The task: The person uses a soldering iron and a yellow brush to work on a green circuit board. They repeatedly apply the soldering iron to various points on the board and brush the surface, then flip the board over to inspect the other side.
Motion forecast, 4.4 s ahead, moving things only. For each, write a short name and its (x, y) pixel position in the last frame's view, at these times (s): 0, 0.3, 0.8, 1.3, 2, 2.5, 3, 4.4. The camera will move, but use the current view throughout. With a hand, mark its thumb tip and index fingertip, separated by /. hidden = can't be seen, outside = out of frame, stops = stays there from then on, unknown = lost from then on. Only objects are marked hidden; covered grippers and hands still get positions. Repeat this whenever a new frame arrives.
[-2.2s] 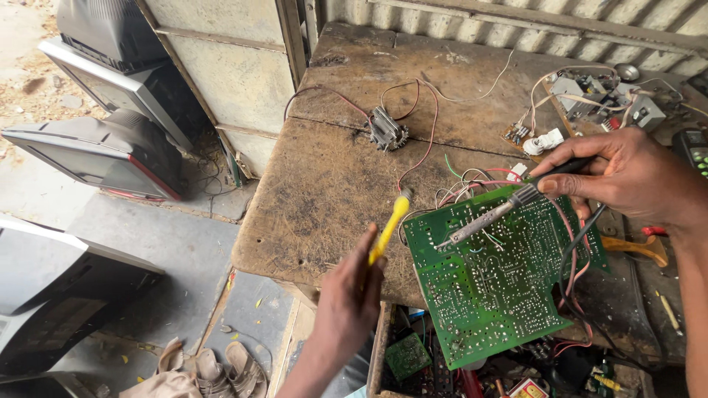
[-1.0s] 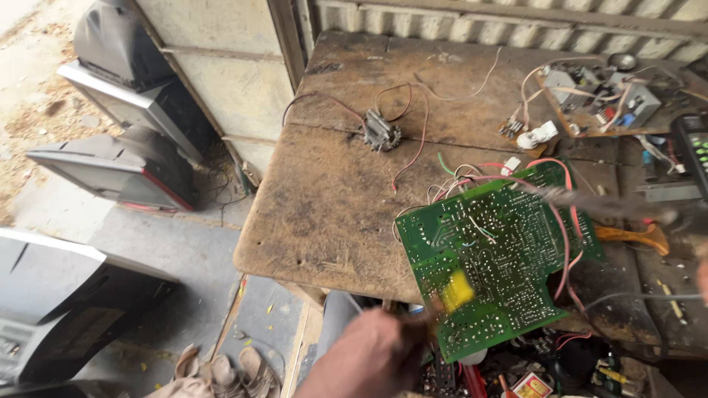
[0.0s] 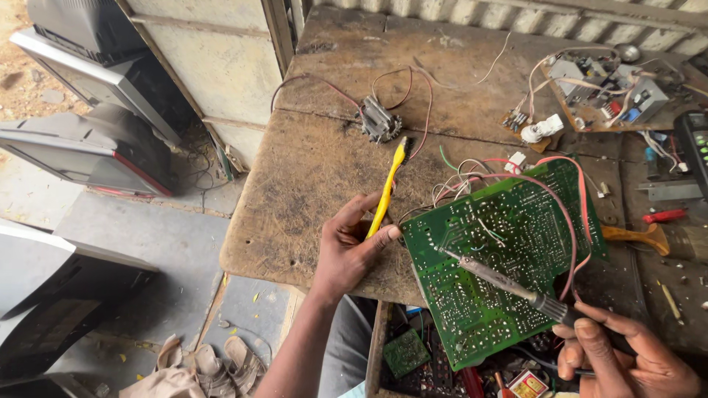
yellow toothbrush: (386, 192) (391, 194) (393, 199) (395, 199) (394, 198) (386, 206) (426, 250) (363, 198)
soldering iron: (537, 300) (531, 302) (507, 318) (487, 328) (482, 324) (479, 321) (476, 319) (515, 321)
left hand: (398, 233)/(389, 197) (398, 239)/(394, 201) (399, 242)/(396, 203) (400, 242)/(396, 203) (399, 242)/(396, 205) (391, 241)/(385, 202) (412, 314)/(411, 260) (362, 235)/(365, 216)
right hand: (585, 334)/(577, 309) (574, 338)/(566, 317) (543, 359)/(550, 334) (512, 365)/(510, 350) (500, 355)/(500, 343) (502, 356)/(510, 346) (499, 357)/(509, 345) (551, 361)/(535, 346)

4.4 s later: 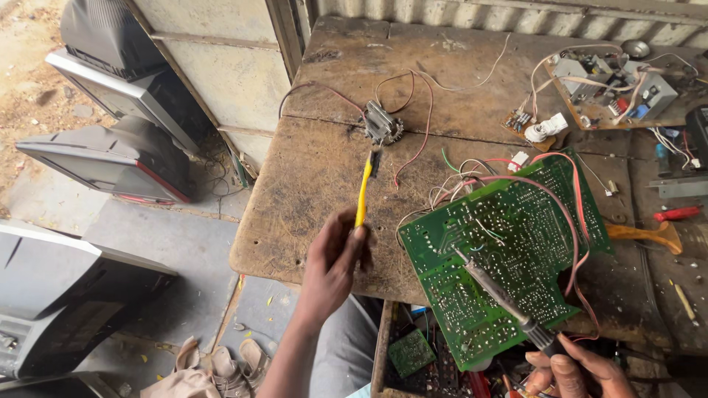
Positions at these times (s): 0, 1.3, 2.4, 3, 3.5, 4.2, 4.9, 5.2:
yellow toothbrush: (363, 197) (383, 228) (380, 232) (406, 257) (423, 254) (453, 312) (389, 199) (390, 200)
soldering iron: (524, 321) (513, 315) (509, 314) (500, 312) (498, 312) (569, 324) (555, 285) (552, 280)
left hand: (362, 232)/(365, 214) (403, 254)/(404, 221) (403, 256)/(403, 222) (402, 298)/(390, 250) (398, 330)/(406, 263) (416, 358)/(462, 302) (405, 252)/(403, 211) (402, 249)/(402, 207)
right hand: (561, 361)/(545, 346) (542, 351)/(543, 321) (543, 354)/(549, 335) (534, 344)/(539, 324) (523, 343)/(530, 323) (618, 356)/(586, 357) (611, 310)/(609, 291) (612, 298)/(605, 281)

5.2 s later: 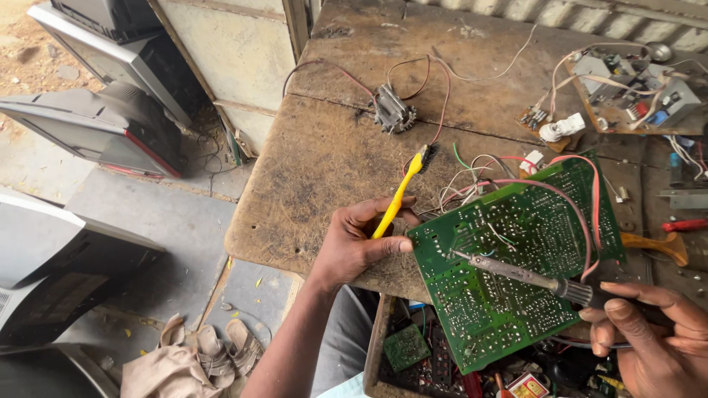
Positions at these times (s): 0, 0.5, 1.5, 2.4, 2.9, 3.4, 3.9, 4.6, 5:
soldering iron: (555, 286) (546, 289) (548, 290) (551, 283) (543, 272) (541, 282) (531, 302) (514, 313) (512, 310)
right hand: (616, 309)/(611, 292) (603, 309)/(600, 289) (610, 328)/(603, 292) (616, 309)/(603, 276) (597, 284)/(585, 266) (594, 300)/(588, 277) (575, 328)/(571, 309) (545, 338)/(549, 320) (542, 339)/(545, 320)

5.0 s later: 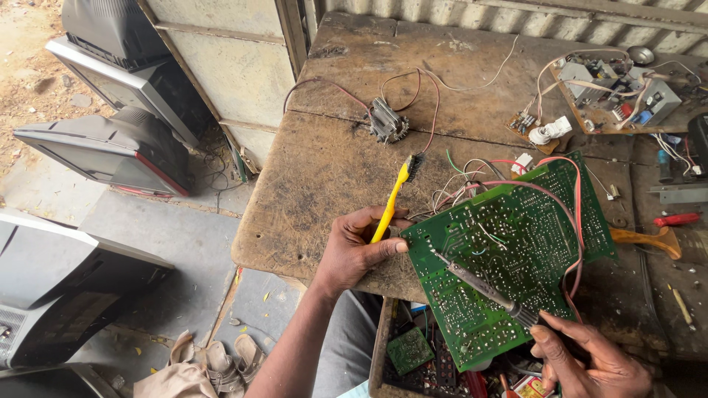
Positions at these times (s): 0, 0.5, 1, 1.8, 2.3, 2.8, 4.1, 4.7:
yellow toothbrush: (393, 201) (389, 203) (363, 240) (421, 250) (429, 255) (414, 246) (393, 202) (396, 207)
soldering iron: (512, 307) (510, 307) (510, 304) (509, 307) (510, 307) (620, 328) (523, 298) (526, 275)
left hand: (405, 248)/(405, 215) (405, 247)/(401, 209) (365, 273)/(360, 238) (404, 297)/(409, 254) (401, 320)/(414, 263) (394, 345)/(410, 319) (404, 250)/(396, 199) (405, 252)/(398, 204)
right hand: (543, 335)/(545, 316) (538, 331)/(542, 314) (537, 329)/(542, 313) (537, 331)/(541, 315) (545, 340)/(544, 318) (656, 378)/(613, 360) (571, 326)/(563, 308) (563, 287)/(558, 269)

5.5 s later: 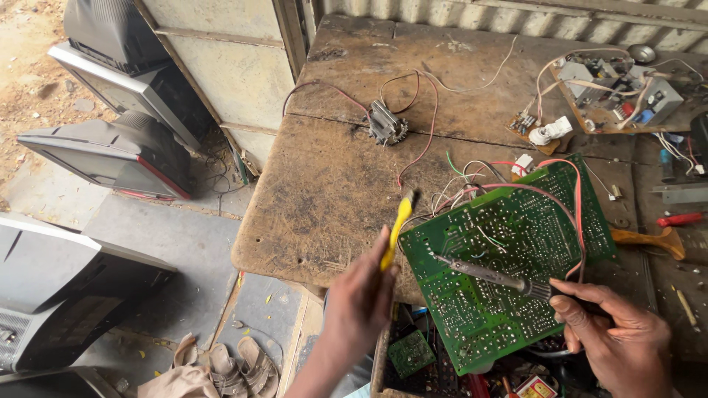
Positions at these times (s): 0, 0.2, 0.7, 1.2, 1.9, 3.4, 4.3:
yellow toothbrush: (395, 233) (425, 256) (440, 281) (377, 227) (385, 205) stops
soldering iron: (523, 285) (523, 288) (645, 299) (554, 295) (523, 296) (540, 292) (537, 264)
left hand: (396, 271)/(385, 228) (410, 314)/(411, 264) (415, 340)/(428, 284) (397, 267)/(379, 223) (399, 252)/(390, 199) (398, 254)/(391, 204) (396, 255)/(390, 207)
right hand: (560, 305)/(556, 282) (560, 305)/(555, 286) (703, 343)/(673, 335) (604, 329)/(596, 311) (568, 311)/(564, 290) (595, 312)/(586, 290) (581, 274)/(574, 249)

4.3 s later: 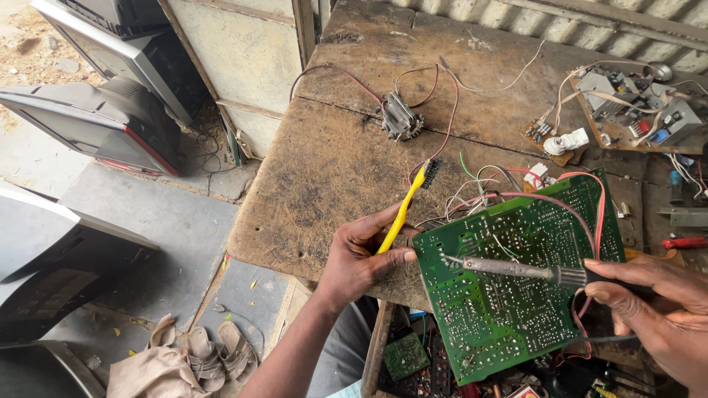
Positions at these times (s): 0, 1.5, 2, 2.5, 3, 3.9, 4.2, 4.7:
yellow toothbrush: (404, 208) (404, 207) (402, 207) (402, 205) (391, 232) (439, 260) (453, 276) (477, 331)
soldering iron: (551, 274) (526, 296) (541, 264) (538, 256) (538, 259) (535, 271) (653, 273) (578, 295)
left hand: (411, 257)/(406, 205) (410, 255)/(406, 205) (410, 253)/(405, 204) (411, 253)/(405, 202) (397, 267)/(389, 229) (438, 344)/(427, 276) (446, 338)/(454, 299) (439, 356)/(458, 311)
right hand: (597, 288)/(591, 263) (556, 318)/(557, 299) (580, 272)/(577, 251) (575, 264)/(573, 248) (573, 271)/(573, 254) (583, 288)/(579, 268) (689, 332)/(682, 318) (640, 330)/(632, 313)

